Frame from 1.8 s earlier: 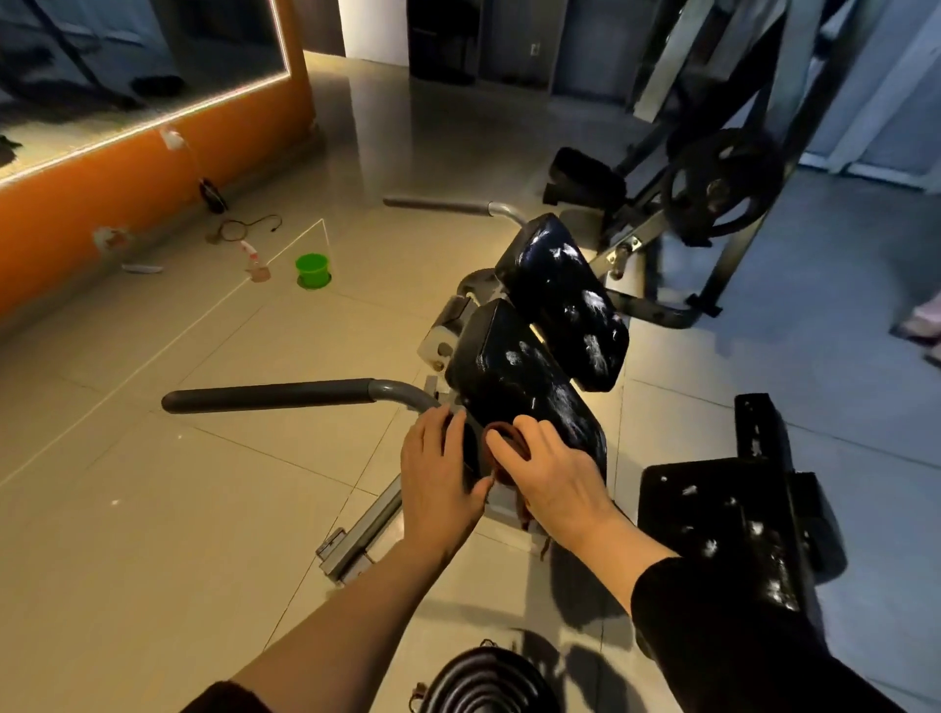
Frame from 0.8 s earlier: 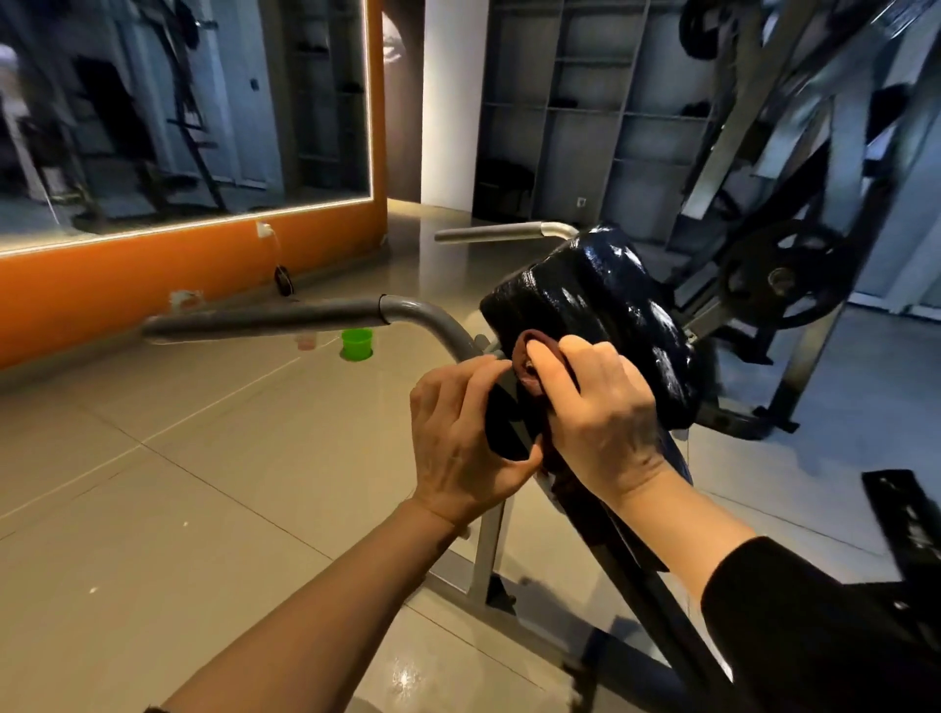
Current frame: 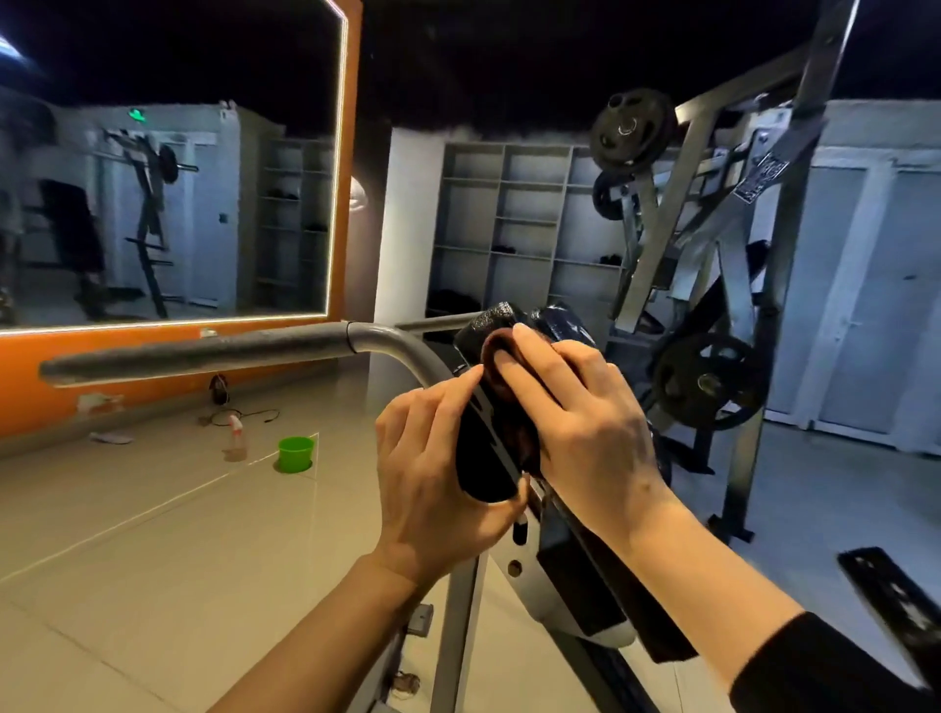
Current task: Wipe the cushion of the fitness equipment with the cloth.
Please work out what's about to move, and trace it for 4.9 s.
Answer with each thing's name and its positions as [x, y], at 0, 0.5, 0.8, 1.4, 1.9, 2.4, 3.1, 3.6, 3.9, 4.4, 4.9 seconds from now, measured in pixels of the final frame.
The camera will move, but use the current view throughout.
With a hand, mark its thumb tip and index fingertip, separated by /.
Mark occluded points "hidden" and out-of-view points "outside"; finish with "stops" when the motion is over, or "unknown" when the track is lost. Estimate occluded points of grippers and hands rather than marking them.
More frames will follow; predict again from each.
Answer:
dark red cloth: [501, 368] [468, 326] [507, 388] [478, 348] [489, 379] [516, 420] [545, 452] [526, 418] [612, 543] [606, 547] [607, 518]
left hand: [532, 464]/[480, 373] [534, 466]/[479, 374] [537, 467]/[481, 377] [527, 484]/[480, 400] [533, 466]/[483, 368] [547, 532]/[494, 447] [518, 561]/[495, 455] [493, 564]/[490, 459] [498, 588]/[493, 464] [540, 670]/[545, 540] [578, 670]/[566, 527]
right hand: [519, 391]/[515, 350] [489, 383]/[482, 326] [532, 425]/[519, 376] [482, 358]/[469, 302] [519, 429]/[500, 371] [542, 451]/[528, 403] [562, 507]/[551, 459] [533, 484]/[522, 419] [633, 600]/[625, 541] [631, 604]/[621, 543] [626, 587]/[612, 516]

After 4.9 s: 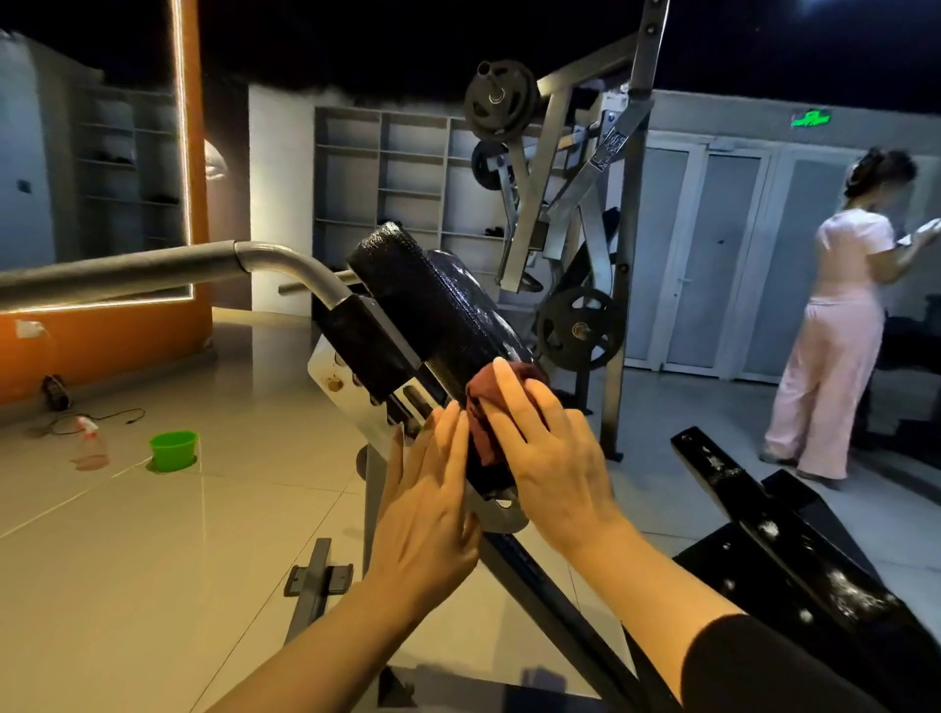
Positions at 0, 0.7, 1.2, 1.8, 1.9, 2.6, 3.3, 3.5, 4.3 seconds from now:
dark red cloth: [491, 400] [515, 384] [570, 465] [462, 351] [447, 327] [513, 378] [460, 310] [409, 297] [463, 320]
left hand: [478, 525]/[459, 411] [494, 495]/[478, 394] [482, 522]/[474, 417] [470, 427]/[442, 377] [467, 413]/[428, 367] [503, 442]/[482, 359] [448, 422]/[447, 370] [414, 375]/[402, 317] [403, 378]/[400, 329]
right hand: [510, 452]/[495, 396] [519, 449]/[520, 375] [584, 503]/[566, 467] [458, 392]/[450, 368] [440, 371]/[426, 351] [506, 384]/[518, 326] [463, 327]/[469, 265] [416, 342]/[397, 298] [462, 372]/[449, 320]

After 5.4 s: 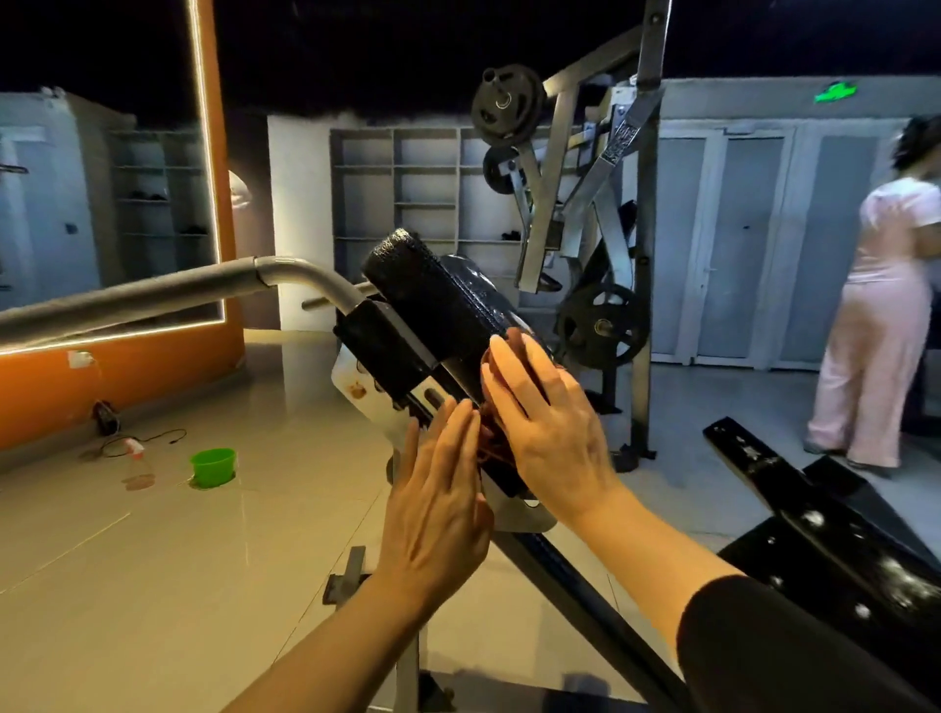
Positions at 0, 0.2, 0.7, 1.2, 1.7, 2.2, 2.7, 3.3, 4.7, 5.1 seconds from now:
dark red cloth: [504, 375] [581, 469] [507, 410] [577, 424] [574, 428] [476, 323] [536, 311] [471, 348] [594, 413] [634, 369]
left hand: [481, 502]/[469, 410] [484, 513]/[473, 421] [489, 492]/[467, 399] [543, 523]/[543, 423] [519, 506]/[512, 414] [481, 449]/[457, 373] [492, 448]/[474, 371] [482, 444]/[457, 372] [568, 498]/[550, 417] [599, 468]/[577, 401]
right hand: [509, 413]/[495, 361] [586, 477]/[593, 430] [518, 421]/[511, 376] [581, 470]/[576, 413] [567, 447]/[573, 415] [470, 336]/[473, 324] [527, 316]/[536, 274] [475, 364]/[460, 334] [620, 410]/[608, 372] [618, 382]/[631, 350]

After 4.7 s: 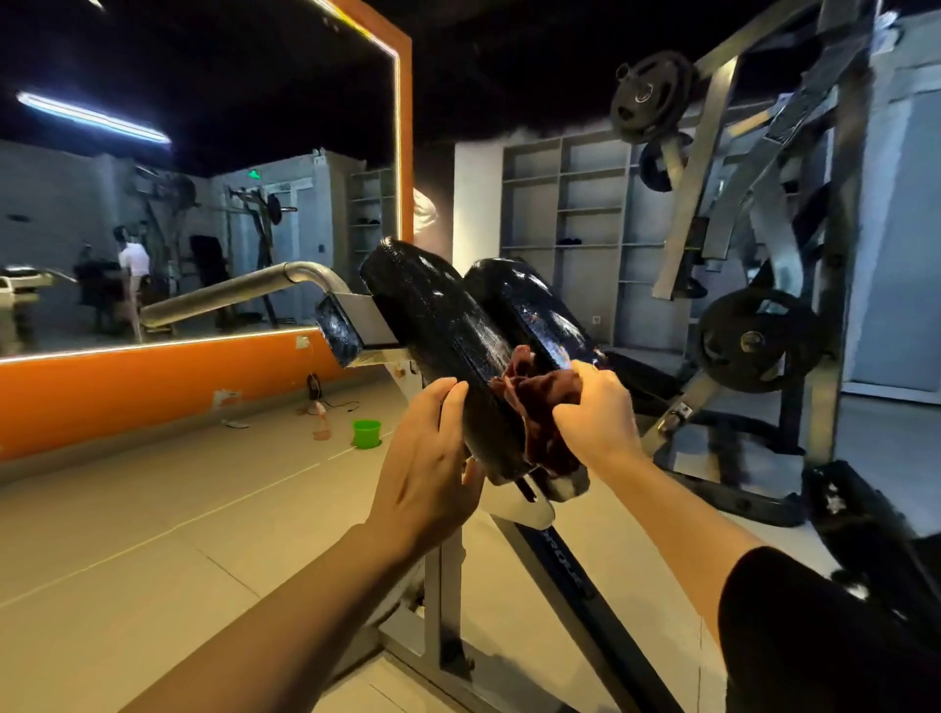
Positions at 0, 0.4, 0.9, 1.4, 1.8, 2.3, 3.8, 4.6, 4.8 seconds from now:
dark red cloth: [538, 406] [590, 368] [527, 375] [529, 388] [530, 370] [502, 335] [417, 248] [447, 277] [428, 277]
left hand: [471, 473]/[457, 397] [513, 454]/[497, 388] [509, 424]/[464, 362] [503, 423]/[460, 368] [490, 406]/[443, 351] [474, 378]/[426, 315] [424, 326]/[382, 271] [422, 343]/[386, 279] [441, 377]/[405, 306]
right hand: [560, 405]/[567, 368] [562, 378]/[593, 348] [528, 384]/[519, 345] [542, 412]/[528, 373] [531, 376]/[517, 345] [510, 343]/[491, 310] [428, 259]/[400, 235] [452, 285]/[428, 258] [442, 297]/[418, 265]

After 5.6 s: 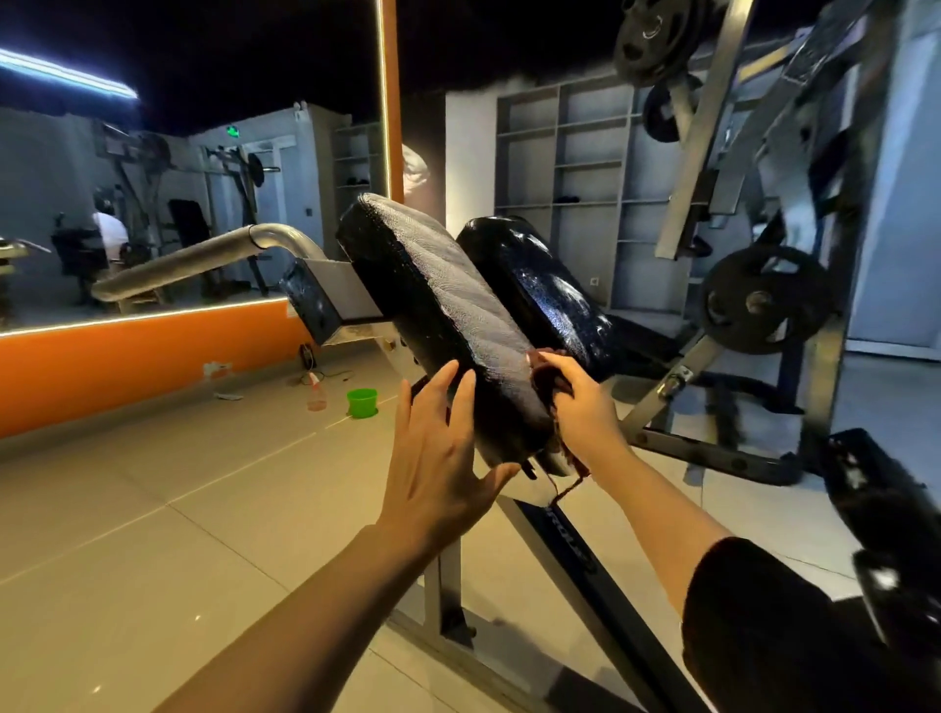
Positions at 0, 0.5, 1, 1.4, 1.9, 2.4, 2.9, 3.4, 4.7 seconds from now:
dark red cloth: [547, 382] [542, 406] [561, 408] [580, 438] [455, 421] [547, 460] [617, 435] [519, 394] [456, 281]
left hand: [513, 473]/[465, 375] [514, 458]/[483, 383] [521, 448]/[488, 394] [505, 437]/[484, 384] [397, 365]/[406, 340] [448, 364]/[452, 349] [558, 382]/[546, 372] [465, 369]/[449, 318] [423, 332]/[403, 283]
right hand: [556, 387]/[533, 346] [557, 440]/[535, 396] [570, 399]/[560, 359] [602, 403]/[577, 376] [474, 396]/[464, 307] [549, 381]/[558, 395] [622, 342]/[624, 355] [507, 409]/[496, 351] [463, 280]/[442, 249]

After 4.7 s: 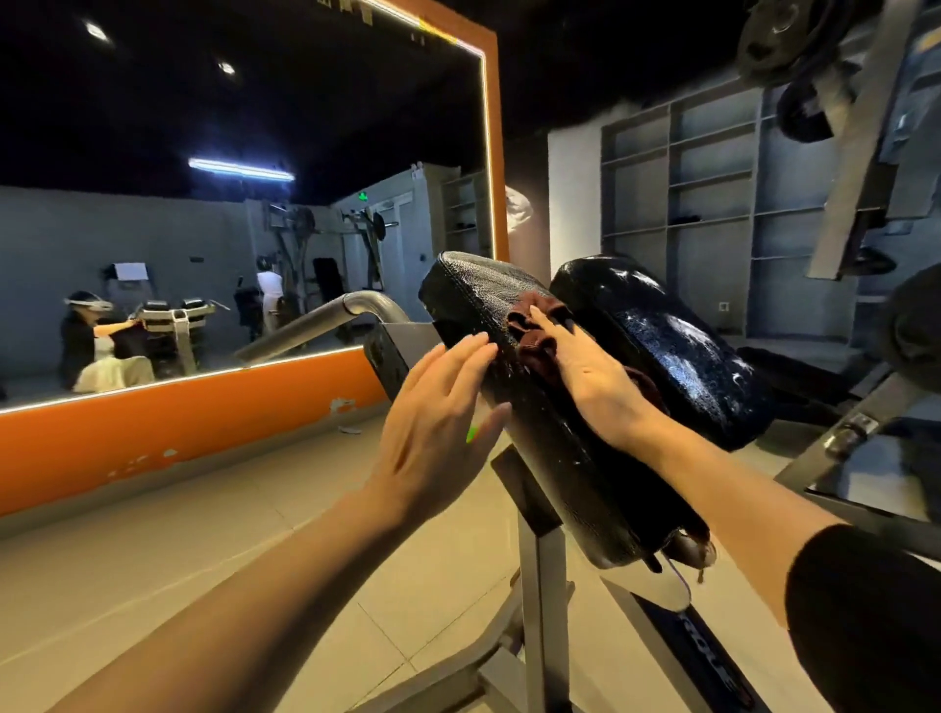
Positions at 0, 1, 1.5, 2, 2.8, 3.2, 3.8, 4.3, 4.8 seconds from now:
dark red cloth: [547, 338] [540, 295] [478, 257] [572, 328] [513, 271] [466, 263] [467, 267] [534, 278] [448, 272]
left hand: [508, 402]/[486, 345] [467, 318]/[441, 286] [498, 332]/[443, 284] [506, 344]/[445, 289] [498, 334]/[442, 292] [500, 332]/[443, 294] [500, 333]/[444, 287] [500, 336]/[444, 296] [499, 346]/[453, 309]
right hand: [554, 338]/[531, 303] [535, 290]/[522, 280] [477, 249]/[466, 250] [567, 336]/[562, 312] [510, 274]/[489, 262] [459, 256]/[444, 255] [465, 269]/[449, 242] [528, 284]/[520, 269] [447, 276]/[434, 249]

